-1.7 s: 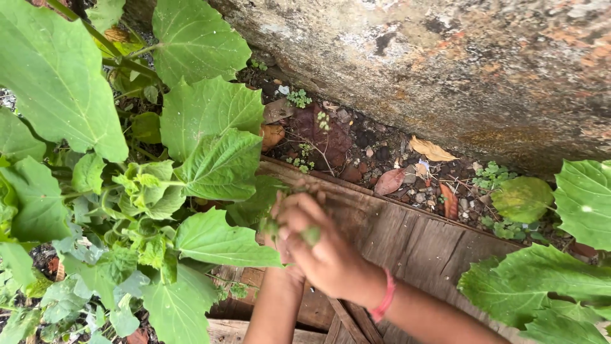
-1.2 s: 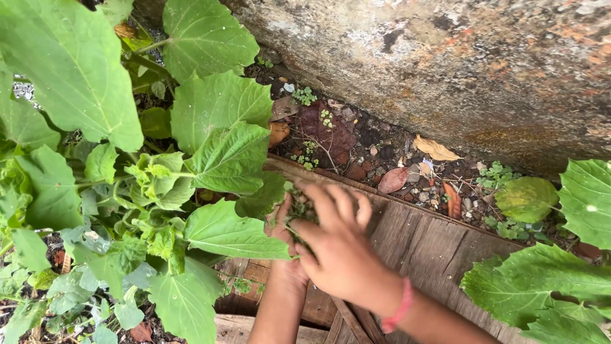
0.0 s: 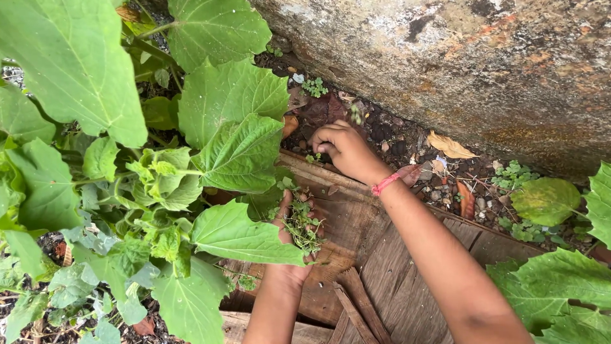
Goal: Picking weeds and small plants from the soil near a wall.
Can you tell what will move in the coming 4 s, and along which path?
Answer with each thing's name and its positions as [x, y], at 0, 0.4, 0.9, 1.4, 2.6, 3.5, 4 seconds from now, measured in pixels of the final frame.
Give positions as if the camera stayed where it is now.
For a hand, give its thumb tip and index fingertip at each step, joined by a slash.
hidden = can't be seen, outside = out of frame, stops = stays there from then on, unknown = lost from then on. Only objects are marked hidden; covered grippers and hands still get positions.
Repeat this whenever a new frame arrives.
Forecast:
bunch of small green weeds: [303, 225] [303, 220] [298, 224] [291, 223] [307, 217] [305, 213] [302, 211]
left hand: [287, 192]/[301, 198] [284, 189]/[302, 194] [281, 195]/[300, 198] [274, 199]/[293, 200] [288, 187]/[312, 186] [277, 185]/[295, 178] [280, 190]/[298, 189]
right hand: [321, 148]/[318, 146] [321, 159]/[320, 160] [319, 159]/[303, 148] [313, 150]/[308, 146] [306, 218]/[302, 200] [310, 210]/[297, 212] [336, 134]/[321, 122]

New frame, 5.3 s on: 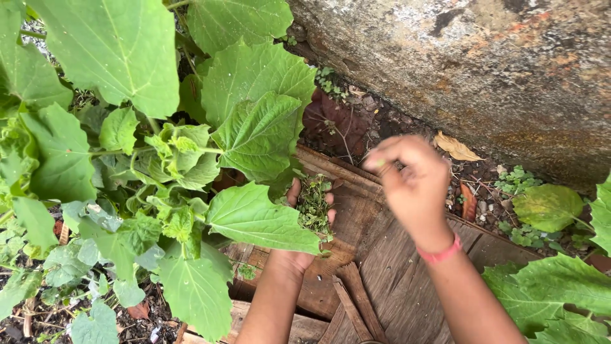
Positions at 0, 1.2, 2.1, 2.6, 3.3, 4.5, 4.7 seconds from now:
bunch of small green weeds: [313, 205] [315, 205] [317, 206] [316, 207] [326, 208] stops
left hand: [293, 184]/[311, 185] [293, 182]/[312, 183] [294, 183]/[317, 182] [295, 184]/[314, 183] [306, 181]/[324, 181] [296, 187]/[321, 185] [297, 189]/[321, 185]
right hand: [387, 152]/[384, 156] [340, 111]/[339, 109] [333, 106]/[334, 101] [345, 117]/[347, 115] [341, 201]/[338, 195] [351, 151]/[337, 151] [354, 153]/[336, 153]

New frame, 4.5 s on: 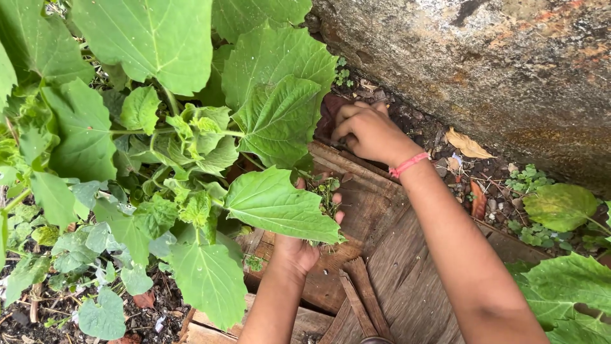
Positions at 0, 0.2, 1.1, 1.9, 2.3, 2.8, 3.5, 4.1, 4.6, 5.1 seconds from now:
bunch of small green weeds: [325, 201] [325, 201] [324, 202] [324, 200] [321, 198] [325, 198] [317, 195] [316, 202] stops
dark maroon dead leaf: [331, 112] [330, 112] [326, 105] [361, 191] [380, 240] stops
right hand: [352, 144]/[337, 144] [354, 146]/[335, 147] [345, 129]/[329, 126] [415, 171]/[408, 171] [354, 200]/[352, 197] [364, 142]/[362, 142] [344, 137]/[336, 140] [338, 113]/[331, 100] [326, 95]/[331, 87] [333, 89]/[332, 81]

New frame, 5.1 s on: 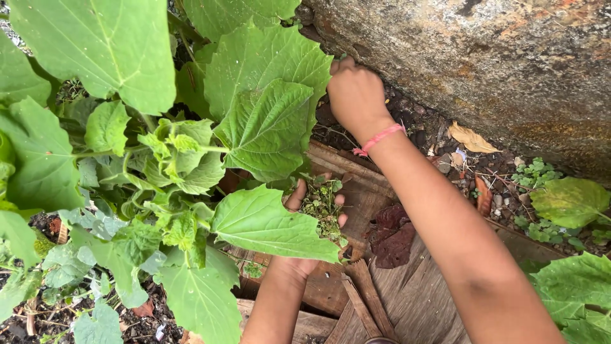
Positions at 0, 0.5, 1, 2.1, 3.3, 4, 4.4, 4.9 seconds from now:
bunch of small green weeds: [322, 205] [415, 266] outside outside outside stops
small broad-leaved vine plant: [582, 290] [582, 290] [582, 290] [582, 290] outside outside outside outside
left hand: [300, 183]/[328, 178] [354, 211]/[384, 205] [431, 259]/[460, 257] [422, 282]/[438, 284] [472, 331]/[439, 254] [473, 311]/[419, 260] [469, 299]/[417, 244] [477, 305]/[435, 253]
right hand: [344, 80]/[343, 72] [428, 260]/[419, 259] outside outside/[571, 339] outside outside outside outside

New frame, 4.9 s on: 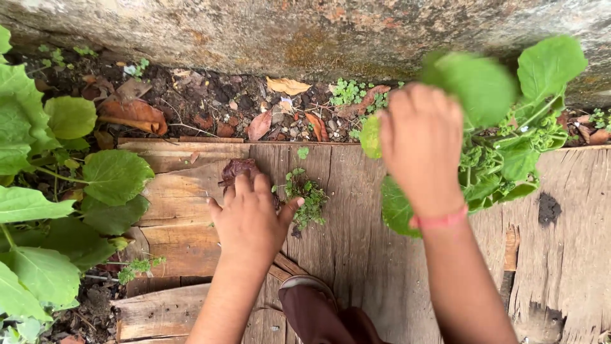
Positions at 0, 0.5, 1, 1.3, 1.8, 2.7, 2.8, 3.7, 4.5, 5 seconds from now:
small broad-leaved vine plant: [506, 139] [516, 152] [498, 146] [484, 143] [477, 154] [468, 182] stops
bright green clover-like weed clump: [347, 92] [347, 92] [347, 92] [347, 92] [347, 92] [347, 92] [347, 92] [347, 92] [337, 128] [347, 133]
left hand: [299, 202]/[255, 174] [302, 206]/[262, 183] [306, 207]/[270, 180] [318, 205]/[283, 177] [335, 199]/[309, 169] [327, 201]/[313, 159] [322, 209]/[312, 166] [314, 232]/[298, 203] [320, 228]/[299, 203] [320, 222]/[300, 199]
right hand: [383, 115]/[393, 102] [418, 165]/[443, 124] [419, 118]/[416, 101] [385, 138]/[379, 114] [360, 131]/[363, 114] [331, 149]/[343, 132] [333, 149]/[337, 136] [315, 164]/[319, 157] [326, 137]/[349, 129] [354, 149]/[355, 135]

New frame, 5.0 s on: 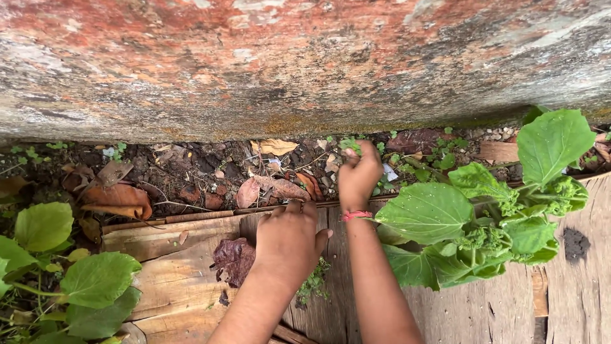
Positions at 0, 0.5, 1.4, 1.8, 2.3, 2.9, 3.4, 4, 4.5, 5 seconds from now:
bunch of small green weeds: [313, 282] [313, 282] [313, 282] [313, 282] [313, 282] [313, 282] [289, 227] [254, 237] [217, 223] [217, 223]
small broad-leaved vine plant: [492, 212] [492, 212] [482, 194] [481, 197] [488, 197] [459, 196] stops
bright green clover-like weed clump: [349, 146] [359, 168] hidden hidden hidden hidden hidden hidden hidden hidden
round-leaved green weed clump: [350, 160] [350, 160] [350, 160] [350, 160] [340, 171] [355, 132] [276, 205] hidden hidden hidden
left hand: [328, 237]/[306, 214] [330, 234]/[307, 213] [288, 188]/[298, 198] [298, 190]/[308, 198] [299, 190]/[309, 200] [295, 189]/[304, 199] [287, 195]/[307, 199] [236, 220]/[244, 206] [269, 200]/[264, 175] [285, 194]/[281, 176]
right hand: [357, 157]/[356, 143] [371, 176]/[364, 162] [411, 147]/[418, 132] [373, 169]/[369, 141] [375, 163]/[368, 154] [378, 131]/[378, 134] [334, 202]/[330, 198] [282, 255]/[261, 227] [339, 152]/[335, 141] [322, 149]/[316, 147]

